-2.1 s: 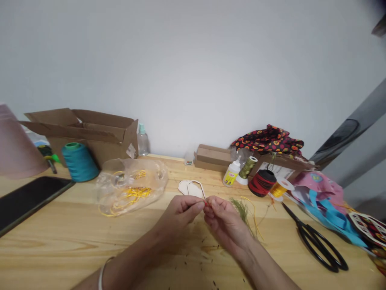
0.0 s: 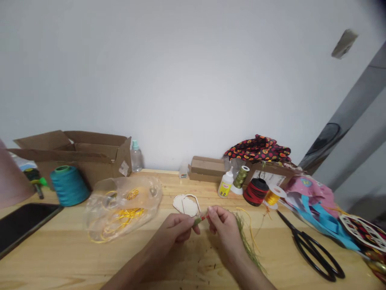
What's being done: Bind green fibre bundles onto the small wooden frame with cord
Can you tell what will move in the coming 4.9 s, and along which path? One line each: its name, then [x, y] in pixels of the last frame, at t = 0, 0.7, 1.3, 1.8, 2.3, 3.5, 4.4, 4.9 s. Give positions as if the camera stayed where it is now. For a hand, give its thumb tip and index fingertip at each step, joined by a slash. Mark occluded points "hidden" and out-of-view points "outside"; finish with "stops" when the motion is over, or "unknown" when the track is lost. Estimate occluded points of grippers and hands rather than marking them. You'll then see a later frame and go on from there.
green tassel bound with red cord: [196, 223] [192, 234] [193, 239] [188, 237] [191, 233] [205, 229] [303, 215] [290, 234]
left hand: [195, 218]/[199, 236] [201, 220]/[202, 234] [204, 226]/[206, 241] [199, 220]/[199, 232] [198, 220]/[196, 234] [205, 232]/[200, 249] [202, 224]/[201, 234] [201, 220]/[202, 226]
right hand: [208, 207]/[209, 223] [222, 196]/[222, 210] [203, 213]/[205, 232] [209, 207]/[208, 220] [208, 202]/[208, 212] [221, 199]/[221, 210] [317, 221]/[322, 233] [275, 255]/[279, 263]

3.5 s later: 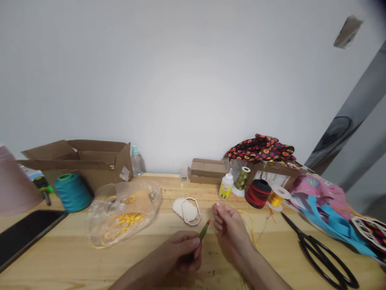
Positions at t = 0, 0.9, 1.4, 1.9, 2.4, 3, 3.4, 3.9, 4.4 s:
green tassel bound with red cord: [203, 234] [306, 217] [294, 238] stops
loose green fibre bundle: [248, 252] [248, 252] [248, 252] [248, 252] [248, 252] [223, 244] [220, 263] [216, 249] [218, 240]
short yellow cord: [252, 228] [252, 228] [252, 228] [252, 235] [301, 243] [295, 238] stops
left hand: [202, 238]/[196, 255] [198, 229]/[198, 239] [197, 225]/[200, 231] [197, 226]/[200, 233] [198, 231]/[201, 238] [199, 229]/[202, 234] [199, 232]/[202, 235] [199, 233]/[202, 236] [195, 231]/[199, 232]
right hand: [218, 203]/[219, 214] [320, 226]/[327, 238] [277, 261]/[281, 269] [252, 214]/[249, 215] [300, 214]/[297, 218] [232, 282]/[215, 259] [245, 237]/[240, 234] [222, 273]/[227, 258] [231, 254]/[230, 261]

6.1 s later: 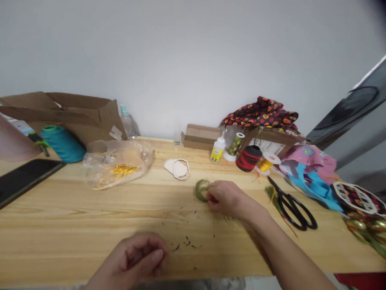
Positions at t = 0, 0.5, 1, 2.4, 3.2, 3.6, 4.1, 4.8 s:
loose green fibre bundle: [202, 192] [207, 195] [209, 197] [186, 194] [159, 210] [152, 211] [153, 204] [163, 198]
right hand: [215, 202]/[213, 206] [211, 200]/[210, 204] [211, 198]/[211, 199] [194, 207]/[197, 208] [202, 202]/[202, 207] [179, 186]/[181, 190] [169, 207]/[175, 209] [178, 178]/[174, 189]

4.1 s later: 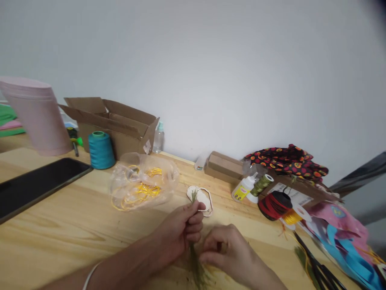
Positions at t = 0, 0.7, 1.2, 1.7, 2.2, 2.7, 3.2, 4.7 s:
loose green fibre bundle: [194, 250] [209, 248] [208, 254] [203, 266] [202, 267] [204, 258] [205, 236] [213, 225]
left hand: [199, 202]/[204, 210] [206, 252]/[224, 242] [224, 253]/[230, 239] [222, 260]/[230, 242] [222, 263]/[231, 238] [217, 235]/[219, 214] [210, 212]/[207, 189] [220, 226]/[227, 228]
right hand: [201, 252]/[207, 257] [218, 218]/[208, 228] [234, 211]/[234, 201] [212, 241]/[207, 236] [211, 235]/[209, 239] [225, 215]/[221, 214] [209, 234]/[204, 207] [213, 226]/[214, 253]

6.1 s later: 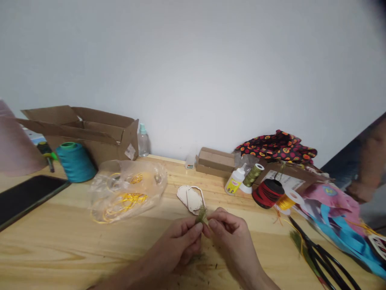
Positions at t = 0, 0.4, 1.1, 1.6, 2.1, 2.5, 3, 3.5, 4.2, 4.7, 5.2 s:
loose green fibre bundle: [201, 221] [201, 220] [204, 229] [203, 226] [198, 222] [202, 222] [196, 222] [201, 243] [194, 219] [204, 221] [207, 228]
left hand: [204, 224]/[205, 237] [204, 225]/[209, 236] [208, 236]/[210, 248] [205, 230]/[211, 241] [202, 222]/[207, 230] [205, 226]/[207, 239] [201, 218]/[203, 229] [210, 237]/[207, 255] [199, 211]/[199, 225] [204, 224]/[206, 241] [205, 229]/[207, 245]
right hand: [209, 220]/[206, 223] [216, 210]/[215, 213] [211, 217]/[209, 222] [214, 209]/[211, 212] [223, 202]/[210, 224] [209, 215]/[209, 234] [220, 203]/[211, 219] [202, 222]/[194, 226] [216, 207]/[206, 228] [223, 207]/[220, 206] [213, 216]/[211, 219]

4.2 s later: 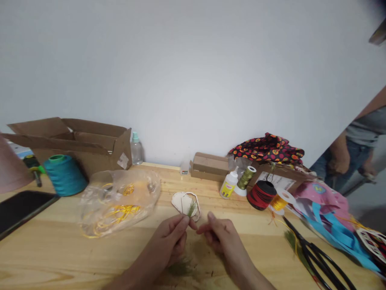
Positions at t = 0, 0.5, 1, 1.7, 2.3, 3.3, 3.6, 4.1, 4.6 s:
loose green fibre bundle: [188, 226] [198, 227] [202, 234] [197, 225] [195, 225] [194, 228] [191, 221] [193, 224] [197, 224]
left hand: [192, 217]/[193, 232] [198, 230]/[201, 247] [199, 235]/[203, 251] [199, 228]/[192, 249] [196, 224]/[191, 237] [196, 223]/[197, 236] [191, 216]/[184, 236] [194, 219]/[190, 237] [200, 225]/[192, 243]
right hand: [209, 211]/[201, 234] [216, 211]/[214, 210] [207, 222]/[205, 225] [198, 228]/[196, 232] [200, 229]/[198, 222] [211, 210]/[206, 212] [199, 224]/[196, 237] [193, 230]/[192, 243] [196, 224]/[195, 239]

